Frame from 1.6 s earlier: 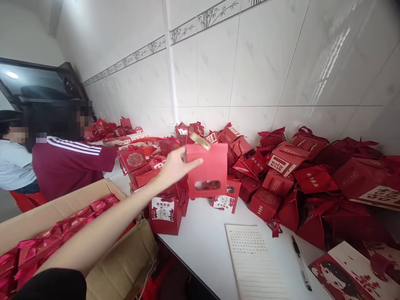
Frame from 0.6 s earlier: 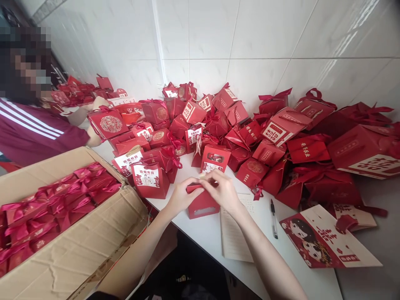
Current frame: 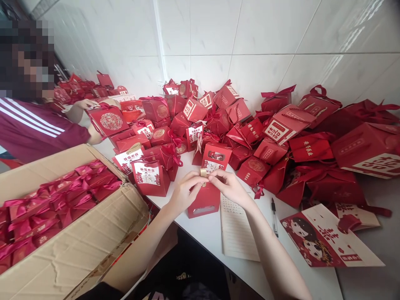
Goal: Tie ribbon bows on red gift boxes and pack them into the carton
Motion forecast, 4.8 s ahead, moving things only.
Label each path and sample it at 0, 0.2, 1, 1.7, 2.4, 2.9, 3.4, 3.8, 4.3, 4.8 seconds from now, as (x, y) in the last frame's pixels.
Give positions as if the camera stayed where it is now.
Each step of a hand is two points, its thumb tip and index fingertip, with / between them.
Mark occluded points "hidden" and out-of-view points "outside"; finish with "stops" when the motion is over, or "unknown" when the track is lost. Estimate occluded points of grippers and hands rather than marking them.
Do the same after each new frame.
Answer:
right hand: (209, 176)/(208, 183) (211, 181)/(206, 183) (210, 187)/(209, 187) stops

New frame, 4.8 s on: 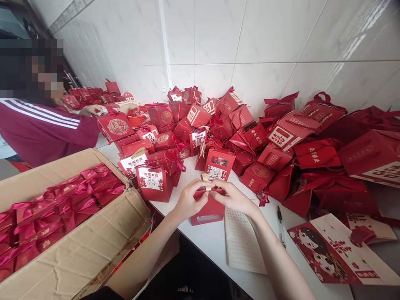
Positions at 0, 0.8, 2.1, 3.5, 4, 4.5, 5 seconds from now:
red window gift box with gold handle: (208, 208) (207, 208) (207, 207) (216, 188) (212, 167) (223, 168) (227, 173)
left hand: (206, 193)/(214, 188) (206, 192)/(206, 194) (206, 193)/(204, 194) (201, 209)/(188, 168) (194, 156)/(187, 142) (192, 162)/(198, 163) (190, 167)/(198, 157)
right hand: (213, 194)/(208, 194) (213, 194)/(210, 193) (212, 195)/(211, 195) (241, 171)/(242, 169) (240, 166)/(235, 169) (256, 162)/(258, 177) (262, 163)/(251, 172)

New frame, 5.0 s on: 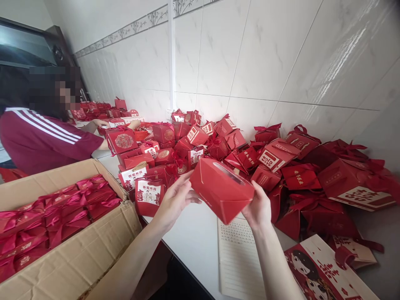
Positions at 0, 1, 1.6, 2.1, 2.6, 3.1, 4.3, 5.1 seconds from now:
red window gift box with gold handle: (222, 188) (234, 204) (232, 213) (233, 223) (228, 235) (222, 249) (227, 251) (227, 250)
left hand: (190, 181)/(197, 173) (202, 231)/(192, 174) (209, 248)/(214, 219) (215, 262)/(214, 226) (216, 199)/(211, 193) (221, 201)/(230, 189) (223, 204)/(235, 188) (224, 204)/(235, 188)
right hand: (253, 181)/(244, 190) (255, 193)/(249, 185) (260, 190)/(257, 197) (249, 189)/(246, 196) (234, 197)/(232, 202) (236, 212)/(233, 207) (236, 206)/(234, 205) (240, 213)/(236, 213)

